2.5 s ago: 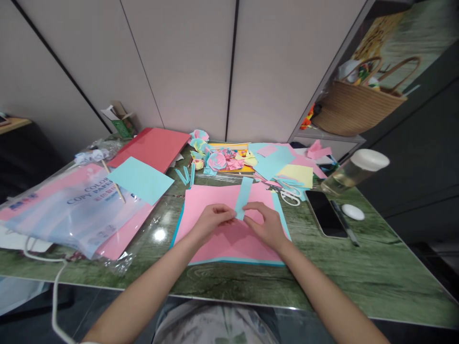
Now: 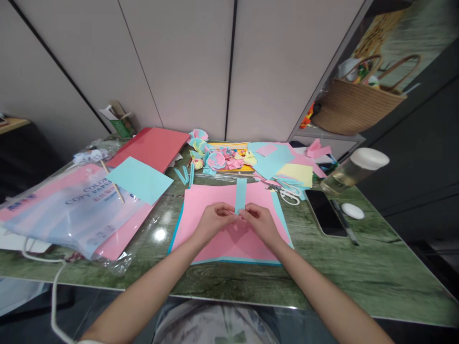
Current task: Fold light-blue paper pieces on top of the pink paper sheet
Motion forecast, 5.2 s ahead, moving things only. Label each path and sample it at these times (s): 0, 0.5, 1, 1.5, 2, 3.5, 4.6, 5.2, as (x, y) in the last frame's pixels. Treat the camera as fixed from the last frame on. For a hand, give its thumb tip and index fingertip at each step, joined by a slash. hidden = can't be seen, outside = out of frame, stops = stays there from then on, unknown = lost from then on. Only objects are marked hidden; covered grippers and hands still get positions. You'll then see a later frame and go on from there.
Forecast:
light-blue folded paper strip: (240, 196) (237, 197) (237, 197) (238, 198) (239, 197) (230, 206) (237, 222) (237, 223)
left hand: (239, 217)/(234, 212) (238, 217)/(235, 212) (239, 218)/(234, 211) (238, 218)/(235, 210) (235, 214)/(236, 209) (224, 199)/(225, 197) (235, 213)/(231, 208) (234, 210)/(233, 210)
right hand: (242, 211)/(244, 219) (241, 212)/(243, 218) (239, 213)/(243, 219) (241, 212)/(243, 218) (244, 209)/(245, 216) (238, 216)/(239, 223) (243, 215)/(237, 203) (245, 214)/(238, 206)

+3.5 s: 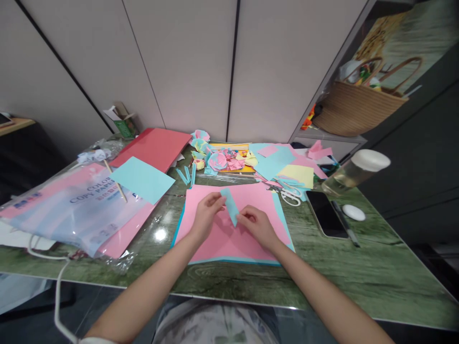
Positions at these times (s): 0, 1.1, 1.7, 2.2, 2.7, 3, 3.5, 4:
light-blue folded paper strip: (231, 206) (239, 222) (238, 223) (237, 224) (239, 225) stops
left hand: (225, 199)/(226, 198) (236, 213)/(232, 208) (235, 210)/(234, 210) (231, 206)/(233, 211) (235, 208)/(236, 212) (238, 210)/(238, 216) stops
right hand: (239, 216)/(240, 223) (244, 215)/(239, 204) (246, 214)/(240, 207) (245, 218)/(233, 212) (246, 210)/(246, 207) (240, 214)/(243, 217) stops

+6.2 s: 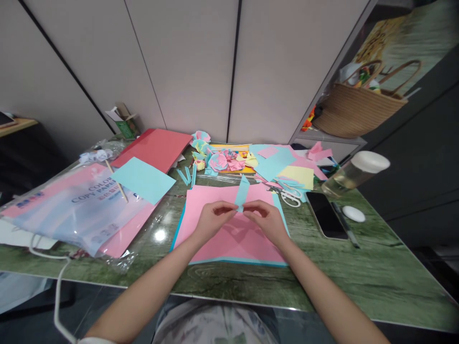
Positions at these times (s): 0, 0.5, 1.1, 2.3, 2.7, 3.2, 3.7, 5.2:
left hand: (236, 213)/(237, 209) (239, 217)/(239, 212) (240, 215)/(235, 206) (239, 215)/(239, 210) (241, 217)/(238, 212) (239, 217)/(238, 211) (241, 217)/(237, 212) (240, 216)/(238, 219)
right hand: (246, 214)/(244, 207) (245, 214)/(243, 210) (245, 211)/(245, 210) (243, 210)/(245, 211) (242, 212)/(244, 211) (243, 210)/(247, 209) (244, 211)/(248, 209) (250, 206)/(255, 197)

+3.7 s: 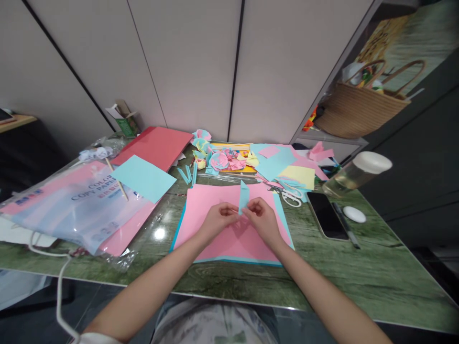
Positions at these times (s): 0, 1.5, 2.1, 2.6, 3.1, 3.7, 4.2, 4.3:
left hand: (242, 217)/(238, 212) (241, 216)/(239, 218) (243, 216)/(239, 220) (242, 216)/(238, 222) (239, 219)/(237, 223) (226, 203)/(225, 205) (228, 206)/(227, 194) (228, 205)/(230, 196)
right hand: (245, 210)/(249, 208) (252, 206)/(256, 196) (248, 210)/(252, 202) (244, 212)/(247, 200) (252, 204)/(253, 191) (250, 209)/(247, 198) (255, 205)/(252, 203) (255, 206)/(251, 202)

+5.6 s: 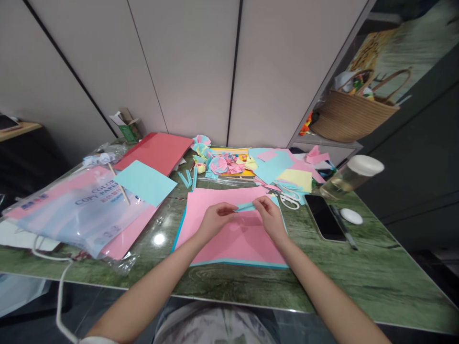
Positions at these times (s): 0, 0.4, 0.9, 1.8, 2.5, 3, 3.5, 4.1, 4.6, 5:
light-blue folded paper strip: (245, 207) (245, 207) (244, 207) (240, 208) (242, 206) (239, 222) stops
left hand: (238, 216)/(238, 209) (236, 212)/(238, 208) (233, 209)/(234, 207) (236, 212)/(233, 204) (230, 208)/(230, 204) (230, 220)/(231, 220) (227, 225)/(228, 228) (225, 225)/(228, 227) stops
right hand: (256, 202)/(255, 206) (257, 203)/(255, 206) (256, 204)/(254, 206) (256, 205)/(252, 203) (256, 204)/(253, 200) (253, 216)/(248, 211) (252, 225)/(249, 222) (249, 223)/(249, 224) stops

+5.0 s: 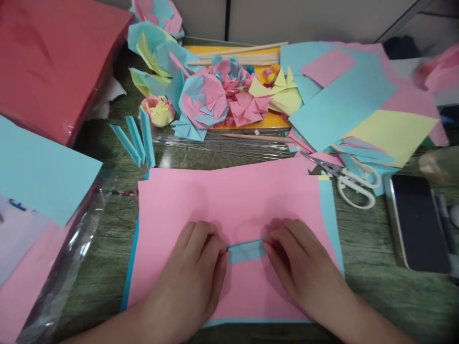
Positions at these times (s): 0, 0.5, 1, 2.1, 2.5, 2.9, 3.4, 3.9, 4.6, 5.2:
light-blue folded paper strip: (245, 251) (246, 251) (250, 251) (252, 252) (251, 257) (250, 264) (251, 267) (252, 268) (256, 261) (254, 251)
left hand: (221, 258)/(227, 257) (224, 258)/(227, 259) (215, 255)/(247, 247) (259, 302)/(257, 255) (262, 307)/(257, 260) (230, 288)/(241, 264) (235, 262)/(243, 251) (257, 277)/(271, 263) (233, 279)/(240, 269) (229, 263)/(230, 257)
right hand: (271, 246)/(268, 247) (269, 245)/(271, 248) (270, 242)/(271, 245) (269, 245)/(279, 239) (271, 247)/(276, 239) (272, 253)/(274, 241) (282, 257)/(281, 248) (291, 287)/(279, 278) (282, 270)/(272, 260) (284, 254)/(280, 253)

